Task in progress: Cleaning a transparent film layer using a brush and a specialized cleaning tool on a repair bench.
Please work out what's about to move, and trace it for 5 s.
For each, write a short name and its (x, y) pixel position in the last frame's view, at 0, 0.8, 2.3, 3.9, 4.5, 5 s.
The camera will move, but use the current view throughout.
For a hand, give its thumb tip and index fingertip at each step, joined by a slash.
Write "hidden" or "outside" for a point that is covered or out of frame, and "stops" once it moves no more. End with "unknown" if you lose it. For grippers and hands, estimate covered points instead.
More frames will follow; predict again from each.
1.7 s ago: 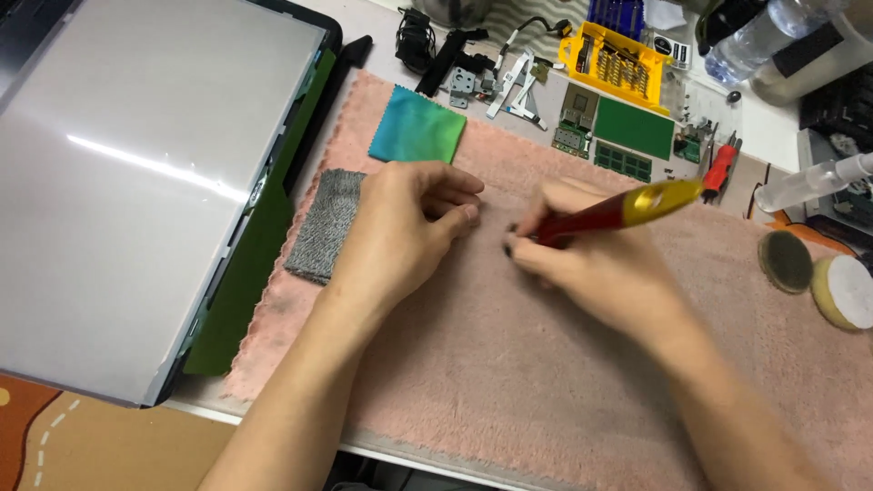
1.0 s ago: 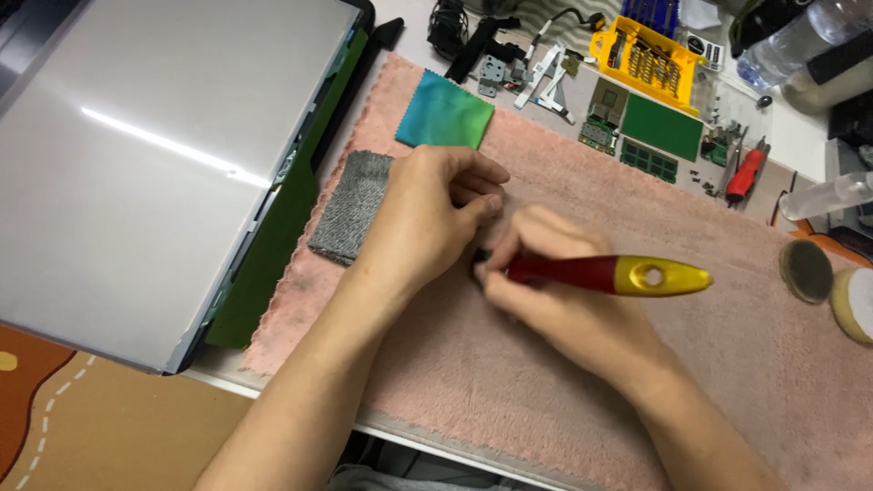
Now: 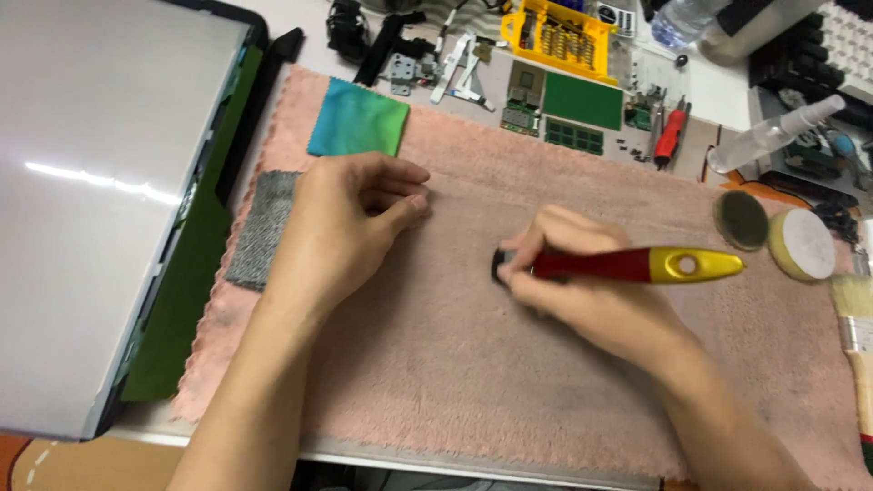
red and gold handled brush: (617, 266) (694, 280) (813, 314) (778, 350) (719, 307) (673, 308)
transparent film sheet: (566, 321) (545, 322) (508, 326) (555, 315) (555, 315) (536, 312)
left hand: (425, 204)/(430, 184) (420, 205)/(421, 183) (400, 206)/(396, 180) unknown
right hand: (511, 281)/(530, 284) (591, 309)/(610, 312) (685, 311)/(702, 314) (666, 335)/(679, 343) (614, 319)/(630, 326) (578, 330)/(594, 336)

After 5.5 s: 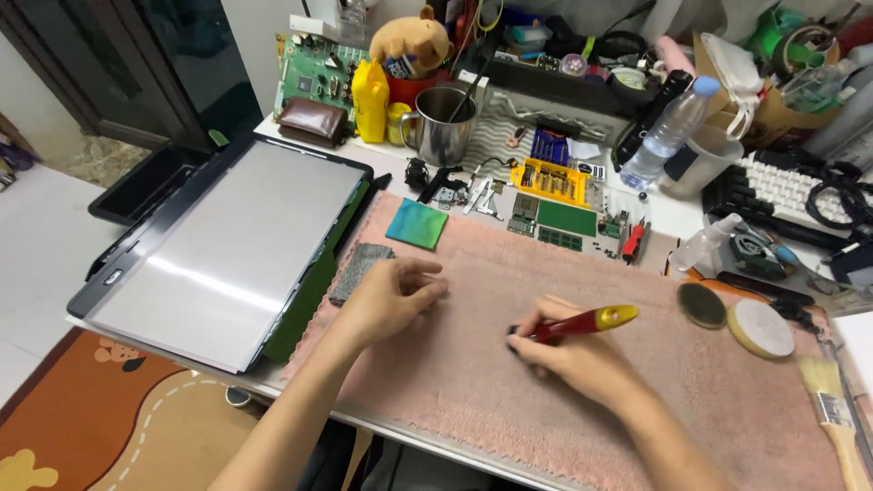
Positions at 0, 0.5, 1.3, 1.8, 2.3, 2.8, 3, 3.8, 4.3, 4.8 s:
red and gold handled brush: (576, 325) (544, 313) (503, 347) (519, 384) (564, 371) (607, 422) (648, 412) (713, 452) (829, 453) (782, 398)
transparent film sheet: (546, 348) (555, 363) (563, 367) (567, 365) (550, 360) (544, 362) (541, 363) (511, 369) (529, 366) (574, 357)
left hand: (442, 292)/(445, 270) (446, 288)/(449, 257) (447, 287)/(452, 271) (448, 284)/(453, 269) (447, 286)/(449, 269) (446, 288)/(447, 273) (444, 288)/(445, 273) (427, 283)/(427, 267) (433, 276)/(432, 265) (432, 271)/(432, 256)
right hand: (520, 356)/(527, 351) (479, 344)/(497, 349) (441, 357)/(455, 362) (465, 385)/(479, 391) (511, 373)/(521, 383) (543, 400)/(555, 407) (574, 390)/(587, 403) (639, 425)/(649, 431) (733, 433)/(742, 435) (779, 434)/(797, 415)

